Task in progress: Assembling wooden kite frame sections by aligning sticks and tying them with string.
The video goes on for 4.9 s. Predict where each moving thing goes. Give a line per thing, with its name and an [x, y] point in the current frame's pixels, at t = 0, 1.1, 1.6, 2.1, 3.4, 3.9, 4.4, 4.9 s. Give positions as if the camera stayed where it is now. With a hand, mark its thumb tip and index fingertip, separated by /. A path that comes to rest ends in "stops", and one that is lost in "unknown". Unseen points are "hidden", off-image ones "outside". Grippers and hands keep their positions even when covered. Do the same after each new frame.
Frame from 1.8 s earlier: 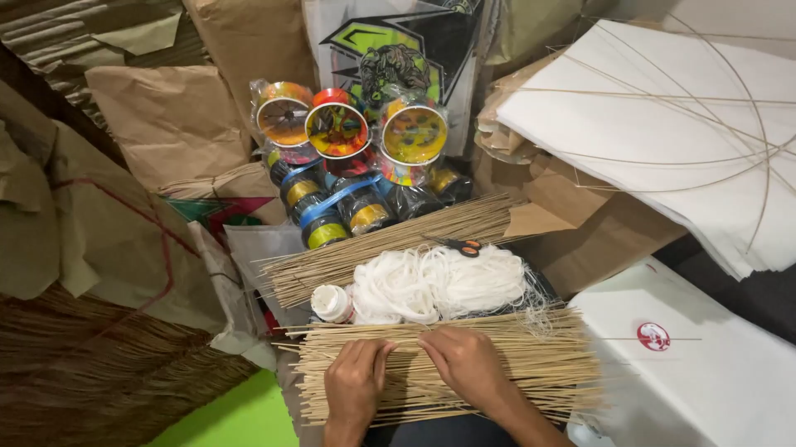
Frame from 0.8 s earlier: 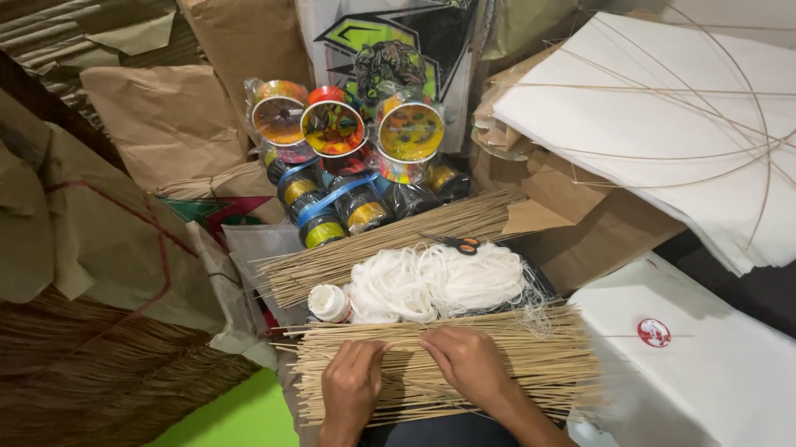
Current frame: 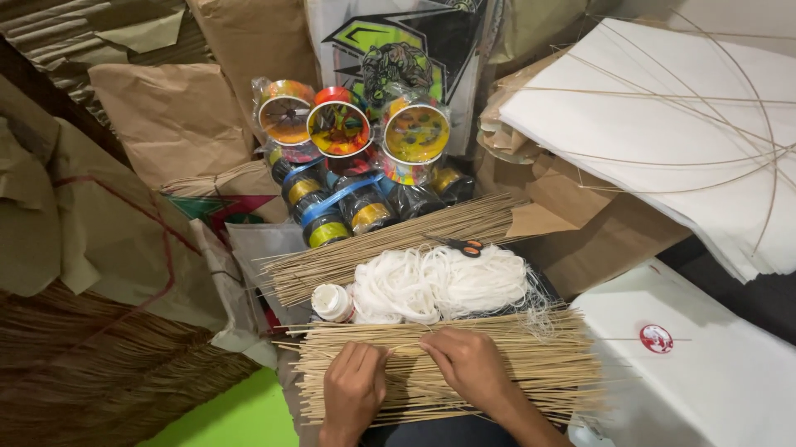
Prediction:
thin bamboo stick: [483, 343] [461, 346] [444, 341] hidden hidden hidden hidden hidden
left hand: [387, 349]/[382, 364] [391, 352]/[384, 360] [368, 349]/[364, 347] [344, 339]/[320, 318] [392, 340]/[396, 335] [414, 353]/[415, 344] [418, 353]/[416, 346] [409, 348]/[411, 342]
right hand: [423, 347]/[420, 345] [422, 349]/[420, 346] [432, 342]/[430, 337] [442, 323]/[437, 315] [434, 335]/[428, 329] [439, 323]/[433, 318] [411, 230]/[408, 240] [421, 231]/[413, 235]

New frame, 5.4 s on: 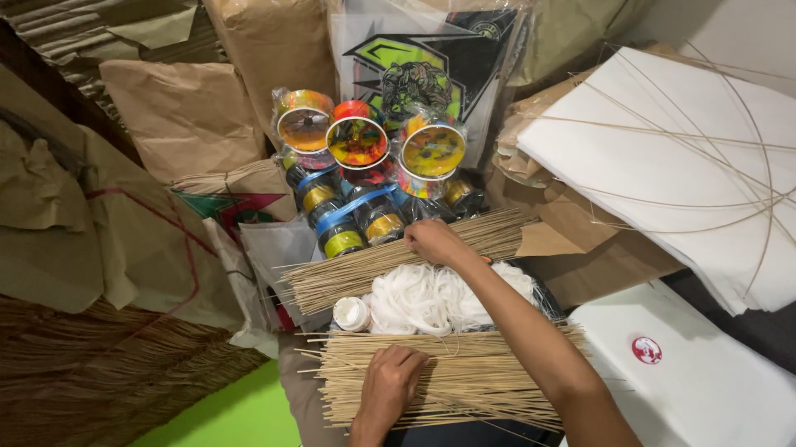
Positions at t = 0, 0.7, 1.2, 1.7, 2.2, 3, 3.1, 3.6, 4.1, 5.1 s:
thin bamboo stick: hidden [405, 233] [359, 282] [400, 291] [394, 295] [391, 286] [387, 286] [391, 257] hidden hidden
left hand: [425, 362]/[426, 359] [435, 364]/[430, 352] [383, 303]/[376, 285] [376, 299]/[381, 295] [380, 298]/[384, 298] [333, 306]/[323, 302] [322, 311]/[311, 302] [330, 277]/[325, 267] [329, 267]/[336, 261] [350, 274]/[351, 262]
right hand: [414, 242]/[413, 251] [401, 232]/[391, 229] [391, 274]/[383, 269] [411, 291]/[410, 286] [420, 288]/[418, 285] [457, 272]/[460, 267] [460, 270]/[462, 264] [446, 238]/[443, 237] [425, 245]/[423, 247] [422, 246]/[422, 246]

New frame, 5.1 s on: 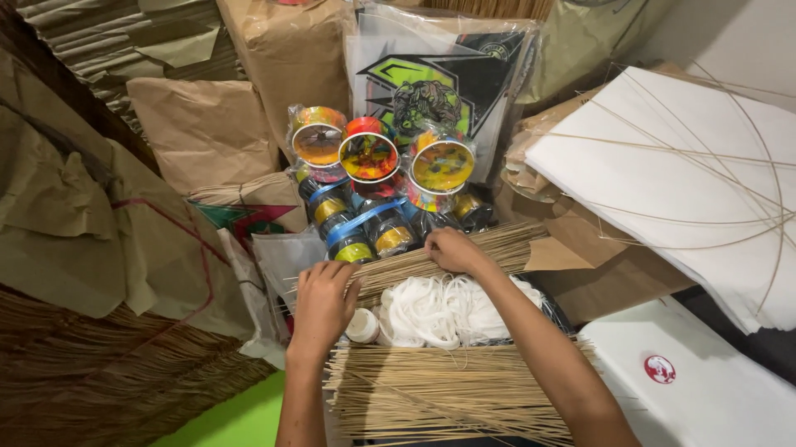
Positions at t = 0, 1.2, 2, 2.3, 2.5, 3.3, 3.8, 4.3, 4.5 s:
left hand: [359, 283]/[360, 272] [374, 269]/[382, 266] [373, 276]/[373, 275] [365, 275]/[367, 274] [373, 278]/[367, 279] [294, 292]/[292, 288] [258, 300]/[258, 298] [255, 307]/[244, 308] [271, 309]/[240, 288]
right hand: [430, 257]/[429, 257] [414, 258]/[410, 254] [425, 261]/[424, 259] [429, 262]/[428, 257] [428, 266]/[430, 259] [480, 248]/[478, 242] [495, 248]/[495, 242] stops

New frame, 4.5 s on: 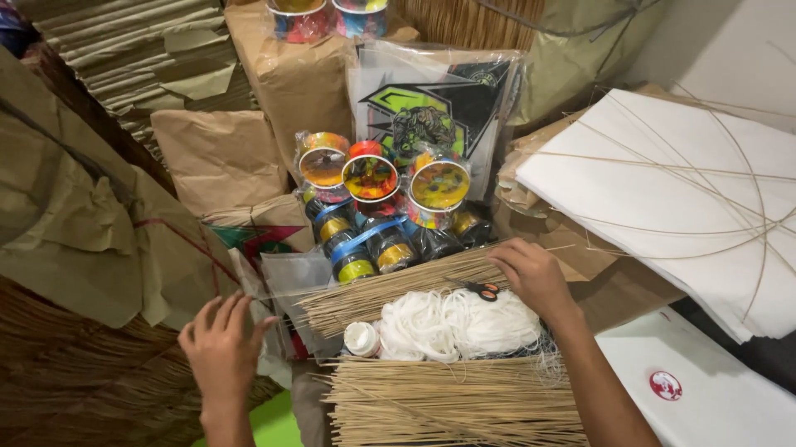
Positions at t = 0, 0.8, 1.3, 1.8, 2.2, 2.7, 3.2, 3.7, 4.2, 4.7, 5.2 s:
thin bamboo stick: [383, 276] [351, 304] [343, 299] [381, 277] hidden hidden hidden hidden hidden hidden hidden
left hand: [275, 321]/[247, 300] [397, 295]/[402, 287] [381, 291]/[392, 284] [378, 279]/[390, 276] [392, 284]/[394, 268] [373, 292]/[372, 278] [373, 293]/[372, 279] [375, 292]/[374, 279] [381, 292]/[379, 276] [372, 283]/[380, 275] [355, 282]/[364, 280]
right hand: [490, 262]/[489, 258] [471, 276]/[467, 275] [492, 272]/[485, 271] [479, 271]/[477, 253] [442, 262]/[434, 263] [423, 273]/[422, 271] [428, 273]/[428, 274] [422, 271]/[424, 271] [416, 264]/[417, 264] [407, 266]/[402, 265] [433, 263]/[431, 262]

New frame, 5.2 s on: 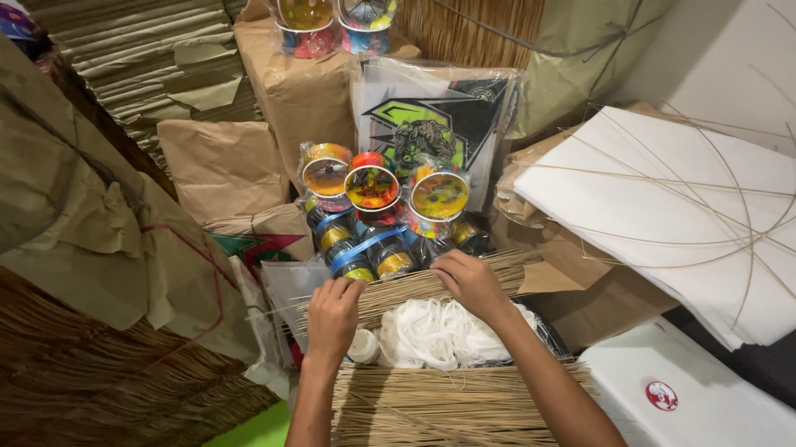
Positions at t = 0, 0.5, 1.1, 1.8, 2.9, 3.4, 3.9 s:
thin bamboo stick: [404, 276] [397, 283] [380, 288] [403, 275] [362, 340] [346, 357] [399, 373]
left hand: [356, 289]/[365, 287] [361, 296]/[364, 288] [368, 298]/[368, 299] [315, 311]/[309, 309] [366, 343]/[371, 342] [361, 352]/[370, 344] [403, 379]/[403, 377]
right hand: [433, 271]/[431, 270] [438, 279]/[439, 272] [453, 277]/[449, 275] [494, 273]/[496, 267] [450, 361]/[447, 355] [449, 399]/[451, 403] [440, 383]/[440, 375]

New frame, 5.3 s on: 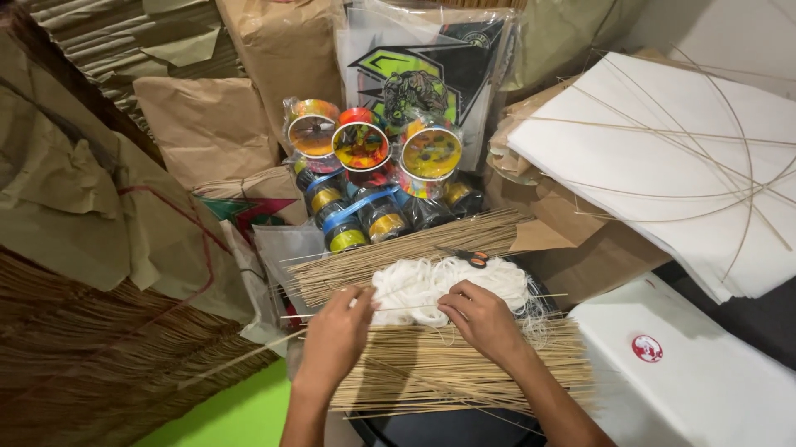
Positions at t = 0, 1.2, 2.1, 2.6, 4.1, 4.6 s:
thin bamboo stick: [351, 309] [333, 311] [345, 276] [324, 266] [257, 283] [265, 280]
thin bamboo stick: [425, 307] [401, 290] [402, 280] [469, 249] [396, 307] [401, 312]
left hand: [373, 304]/[375, 289] [398, 320]/[396, 317] [359, 286]/[371, 287] [335, 279]/[345, 282] [399, 285]/[406, 280] [398, 283]/[406, 273]
right hand: [442, 308]/[439, 303] [433, 296]/[432, 290] [432, 328]/[426, 331] [468, 275]/[462, 270] [409, 261]/[403, 262] [410, 264]/[408, 264]

